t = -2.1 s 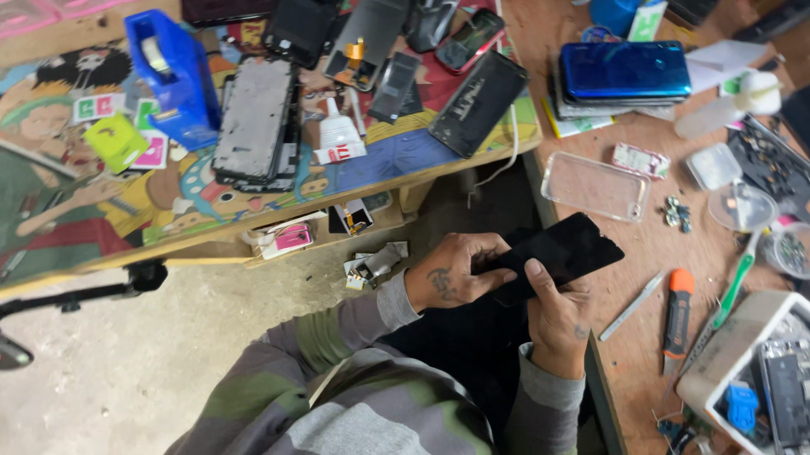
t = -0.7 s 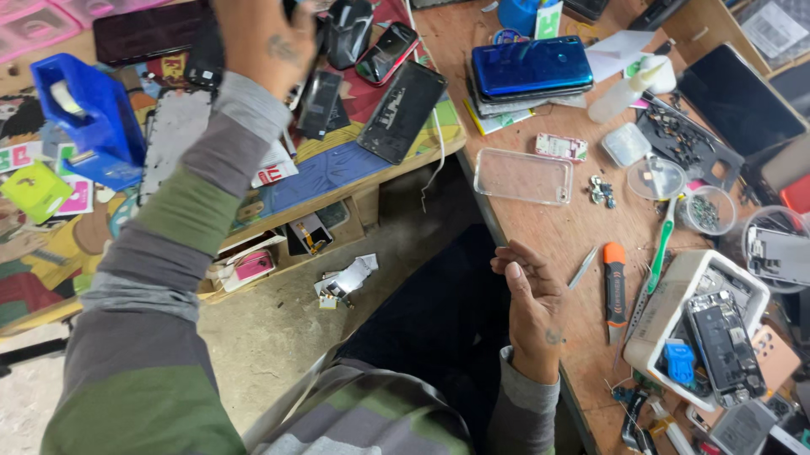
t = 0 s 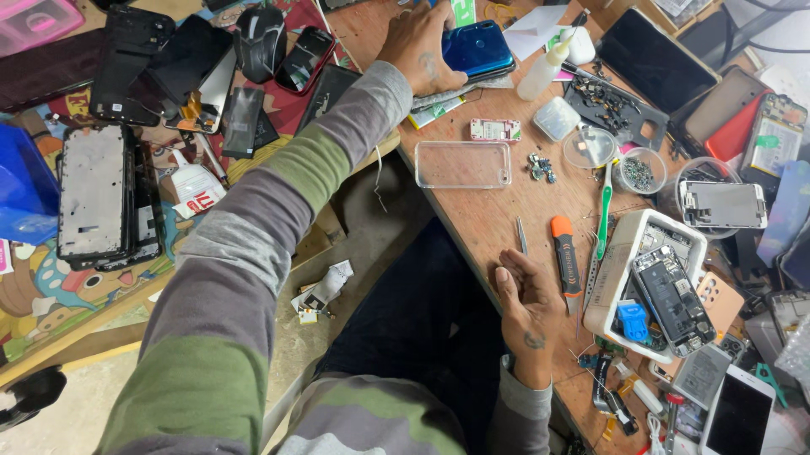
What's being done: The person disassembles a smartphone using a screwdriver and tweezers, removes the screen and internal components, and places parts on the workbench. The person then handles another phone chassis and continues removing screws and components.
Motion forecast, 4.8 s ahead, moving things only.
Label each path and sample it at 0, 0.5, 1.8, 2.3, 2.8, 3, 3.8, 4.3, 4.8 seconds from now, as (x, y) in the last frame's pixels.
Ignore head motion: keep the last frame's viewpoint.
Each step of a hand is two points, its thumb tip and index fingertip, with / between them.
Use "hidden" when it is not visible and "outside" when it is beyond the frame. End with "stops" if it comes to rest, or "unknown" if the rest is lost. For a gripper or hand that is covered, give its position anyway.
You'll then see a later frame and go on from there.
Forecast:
glossy blue phone back cover: (466, 51) (483, 14) (124, 113) (110, 77) (102, 55) stops
black opened phone chassis: hidden (464, 61) (464, 61) (464, 61) (464, 61) (464, 61) (494, 57) (494, 217) (502, 235)
black phone battery with gold print: hidden hidden hidden hidden hidden hidden hidden (487, 228) (495, 245)
left hand: (459, 76)/(446, 24) (485, 38)/outside (103, 102)/(102, 95) unknown
right hand: (502, 270)/(510, 250) (502, 270)/(509, 256) (501, 282)/(507, 266) (505, 281)/(513, 266) (505, 275)/(513, 261) (508, 273)/(515, 258) (507, 270)/(515, 259) (524, 271)/(534, 259) (520, 267)/(536, 249)

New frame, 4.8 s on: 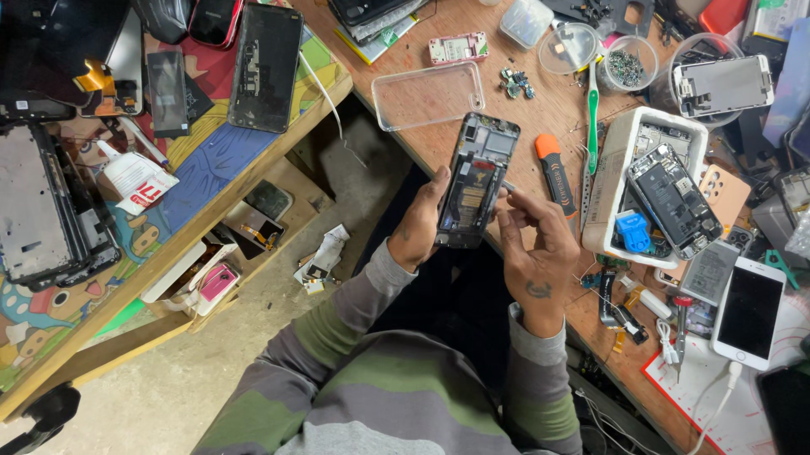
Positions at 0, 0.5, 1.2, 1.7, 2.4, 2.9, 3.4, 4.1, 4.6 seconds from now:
black opened phone chassis: (477, 181) (488, 194) (488, 191) (495, 178) (481, 177) (477, 169) (483, 177) (483, 179) (484, 185)
black phone battery with gold print: (472, 193) (478, 208) (484, 204) (490, 191) (477, 192) (477, 183) (481, 192) (485, 195) (483, 200)
orange and black utility knife: (554, 176) (554, 176) (554, 176) (554, 176) (562, 180) (551, 181) (599, 228) (593, 229) (590, 212)
left hand: (443, 167)/(491, 174) (448, 181)/(498, 193) (465, 187)/(500, 185) (475, 183)/(501, 162) (446, 161)/(498, 167) (435, 154)/(497, 155) (440, 159)/(503, 166) (440, 169)/(503, 171) (439, 169)/(508, 179)
right hand: (502, 213)/(516, 190) (461, 219)/(497, 175) (488, 201)/(514, 165) (481, 195)/(522, 156) (558, 185)/(579, 157) (557, 197)/(571, 175) (588, 216)/(618, 214) (587, 218)/(621, 219) (602, 207)/(604, 199)

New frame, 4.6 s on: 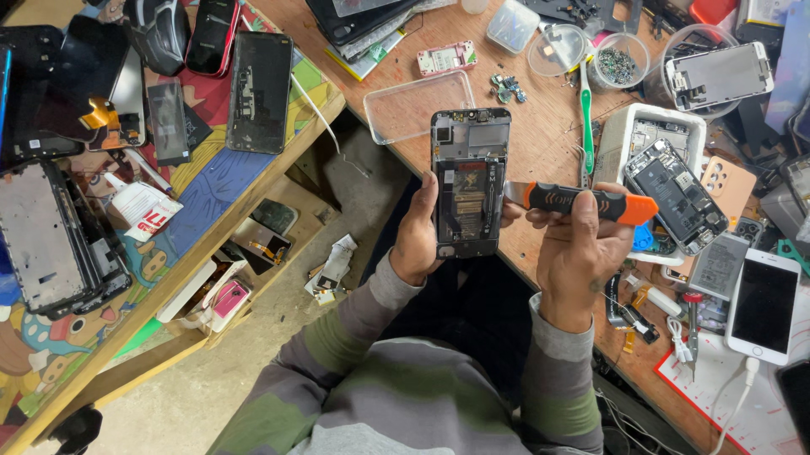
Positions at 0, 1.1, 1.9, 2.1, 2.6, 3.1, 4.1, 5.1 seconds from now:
black opened phone chassis: (470, 183) (470, 186) (467, 189) (468, 188) (465, 161) (470, 189) (468, 156) (483, 182)
black phone battery with gold print: (470, 198) (469, 204) (468, 211) (469, 209) (488, 178) (419, 154) (176, 137) (176, 137)
orange and black utility knife: (583, 202) (559, 195) (629, 201) (553, 183) (559, 174) (488, 129) (454, 123) (545, 165)
left hand: (423, 171)/(493, 176) (424, 168)/(496, 181) (432, 177)/(493, 182) (434, 174)/(494, 180) (439, 147)/(487, 158) (447, 150)/(472, 144) (460, 155)/(471, 148) (482, 181)/(471, 136)
right hand: (589, 197)/(592, 189) (561, 197)/(553, 181) (611, 190)/(589, 176) (516, 182)/(516, 168) (534, 173)/(540, 165) (438, 133)/(456, 117) (438, 136)/(435, 112) (540, 178)/(566, 142)

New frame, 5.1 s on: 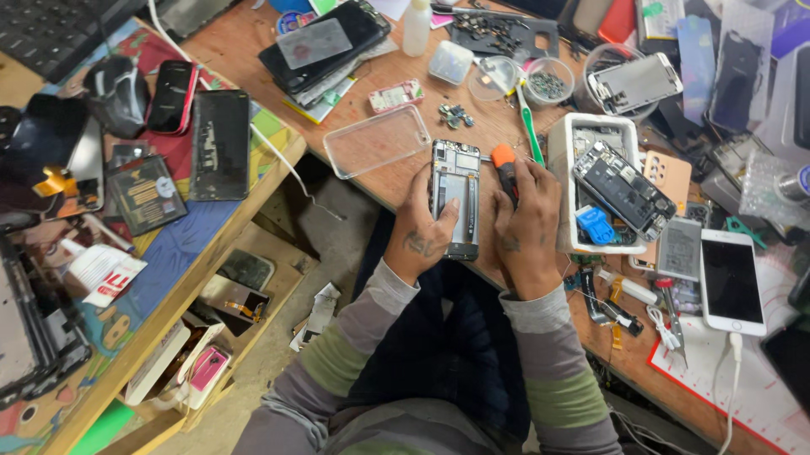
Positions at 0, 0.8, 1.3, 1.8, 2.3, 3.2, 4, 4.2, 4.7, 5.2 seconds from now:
black opened phone chassis: (454, 200) (477, 176) (449, 192) (450, 219) (459, 212) (464, 206) (462, 212) (463, 210) (467, 210) (472, 204)
red-capped precision screwdriver: (671, 311) (671, 311) (671, 311) (671, 311) (671, 311) (666, 306) (562, 241) stops
left hand: (453, 199)/(438, 161) (454, 175)/(455, 132) (435, 198)/(434, 163) (444, 233)/(434, 211) (471, 254)/(465, 230) (482, 256)/(475, 253) (486, 265)/(476, 261) (488, 263)/(474, 256) (487, 263)/(483, 256) (504, 250)/(487, 242)
right hand: (503, 192)/(520, 158) (509, 199)/(507, 181) (526, 200)/(526, 180) (542, 189)/(535, 171) (551, 232)/(550, 221) (663, 300)/(672, 303) (550, 241)/(589, 234) (552, 243)/(590, 235) (551, 246)/(597, 230) (552, 240)/(599, 224)

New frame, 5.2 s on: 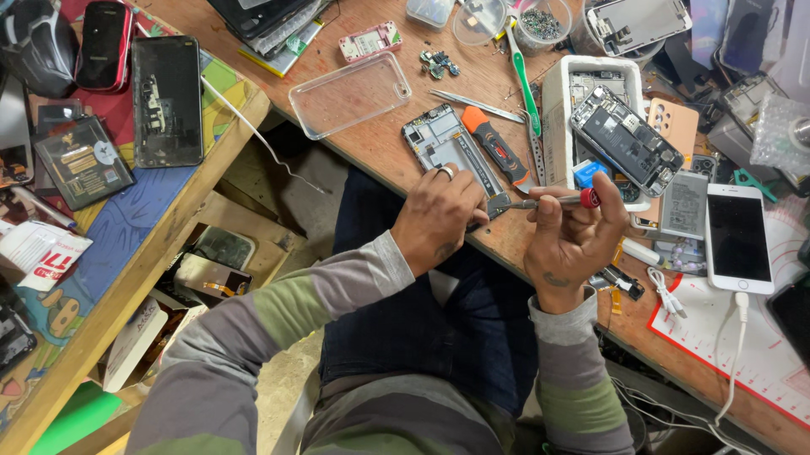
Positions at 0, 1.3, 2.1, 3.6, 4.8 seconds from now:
red-capped precision screwdriver: (557, 201) (560, 192) (534, 185) (531, 181) (537, 178)
left hand: (492, 215)/(474, 207) (499, 224)/(487, 191) (493, 224)/(474, 210) (492, 224)/(473, 211) (494, 221)/(478, 202)
right hand: (545, 199)/(596, 179) (550, 189)/(604, 169) (529, 180)/(571, 152) (521, 184)/(558, 150) (516, 187)/(571, 148)

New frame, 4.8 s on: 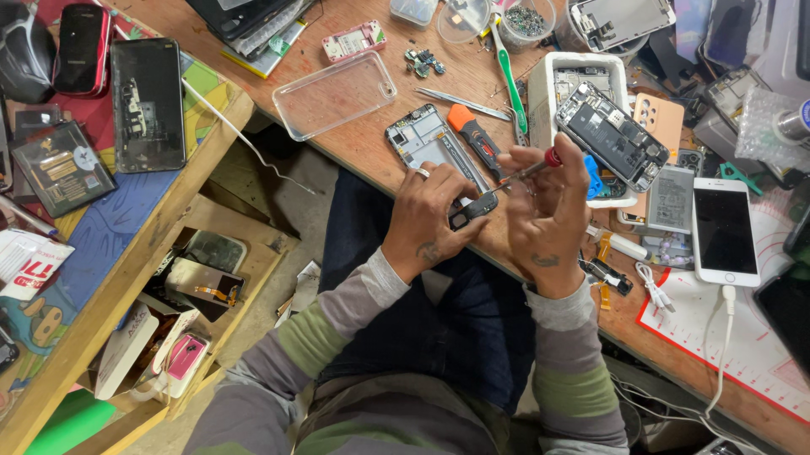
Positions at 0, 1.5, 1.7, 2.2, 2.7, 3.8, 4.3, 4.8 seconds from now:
black opened phone chassis: (440, 167) (469, 169) (469, 169) (469, 169) (446, 162) stops
red-capped precision screwdriver: (526, 172) (585, 166) (582, 168) (572, 165) (538, 173) (529, 177) (524, 182) (525, 175)
left hand: (487, 218)/(471, 199) (520, 99)/(500, 102) (545, 23)/(520, 26) (504, 140)/(513, 135) (484, 195)/(495, 183) stops
right hand: (508, 183)/(559, 142) (552, 172)/(635, 152) (549, 174)/(630, 152) (536, 171)/(618, 146) (516, 180)/(575, 145) (507, 184)/(556, 149) (510, 184)/(552, 149) (511, 190)/(551, 152)

